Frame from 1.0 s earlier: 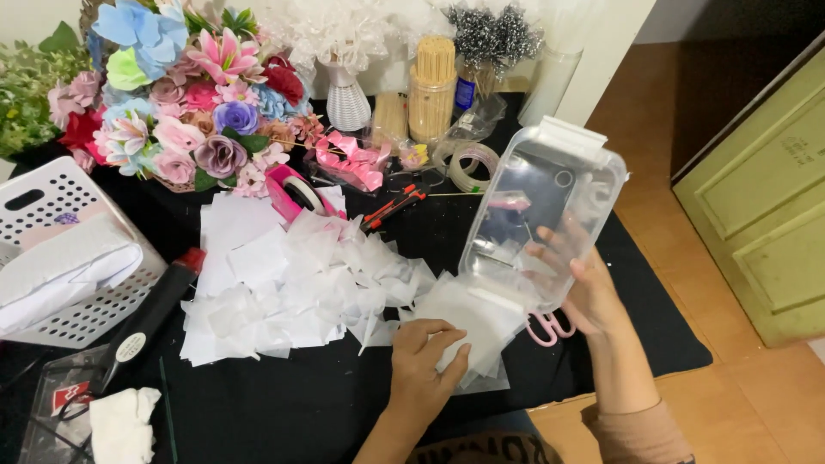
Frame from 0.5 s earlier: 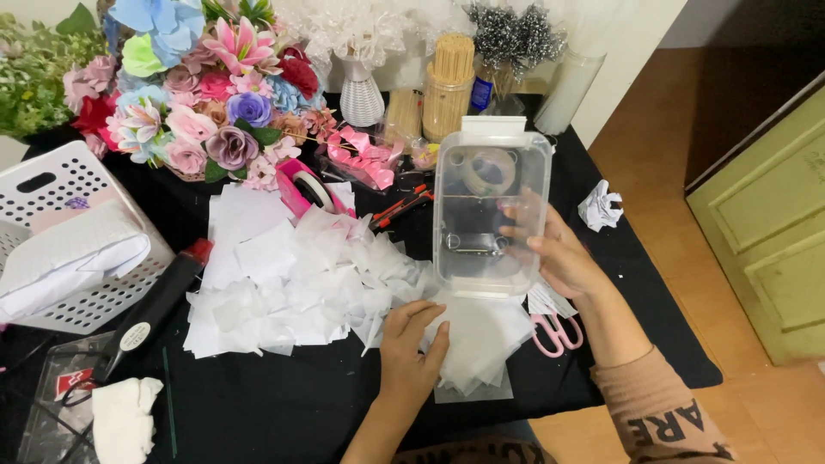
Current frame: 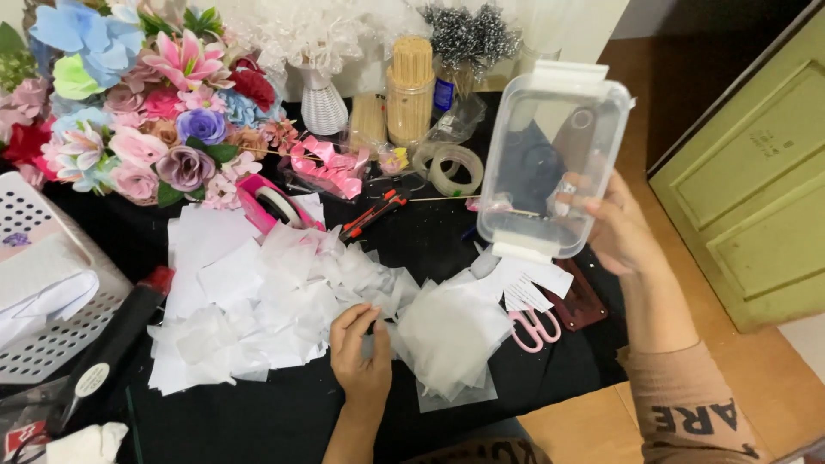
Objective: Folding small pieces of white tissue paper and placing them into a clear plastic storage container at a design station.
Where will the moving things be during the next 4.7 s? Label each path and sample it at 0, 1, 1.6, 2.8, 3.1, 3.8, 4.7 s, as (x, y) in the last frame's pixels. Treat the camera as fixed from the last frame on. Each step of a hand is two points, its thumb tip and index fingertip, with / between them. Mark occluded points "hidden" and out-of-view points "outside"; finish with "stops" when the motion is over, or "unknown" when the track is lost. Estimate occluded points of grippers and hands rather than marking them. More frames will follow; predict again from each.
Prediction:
clear plastic container with white latches: (552, 162) (558, 150) (576, 118) (359, 239) (425, 204) (439, 210) (426, 206)
small white tissue paper square: hidden hidden hidden hidden hidden (477, 250) (431, 229)
left hand: (376, 321)/(376, 308) (384, 316)/(384, 305) (398, 323)/(398, 315) (335, 287)/(297, 249) (405, 242)/(361, 200) (419, 218)/(390, 206) (400, 213)/(383, 203)
right hand: (579, 202)/(579, 160) (572, 199)/(593, 127) (608, 163)/(615, 125) (460, 306)/(450, 275) (461, 320)/(460, 297) (483, 231)/(463, 208) (415, 207)/(397, 194)

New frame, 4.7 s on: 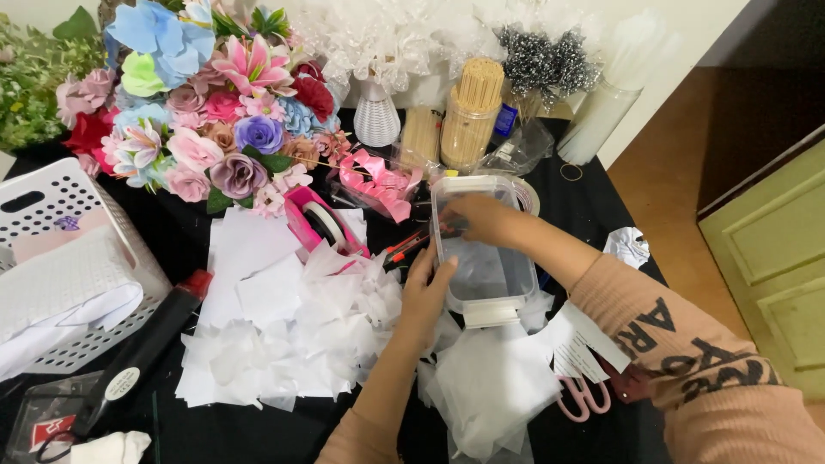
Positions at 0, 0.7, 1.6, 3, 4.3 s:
small white tissue paper square: hidden hidden (532, 365) (474, 270) (470, 267)
left hand: (456, 255)/(434, 237) (442, 268)/(429, 238) stops
right hand: (463, 238)/(445, 221) (515, 318)/(523, 311) (546, 349)/(548, 351) (469, 245)/(462, 224) (520, 358)/(522, 339)

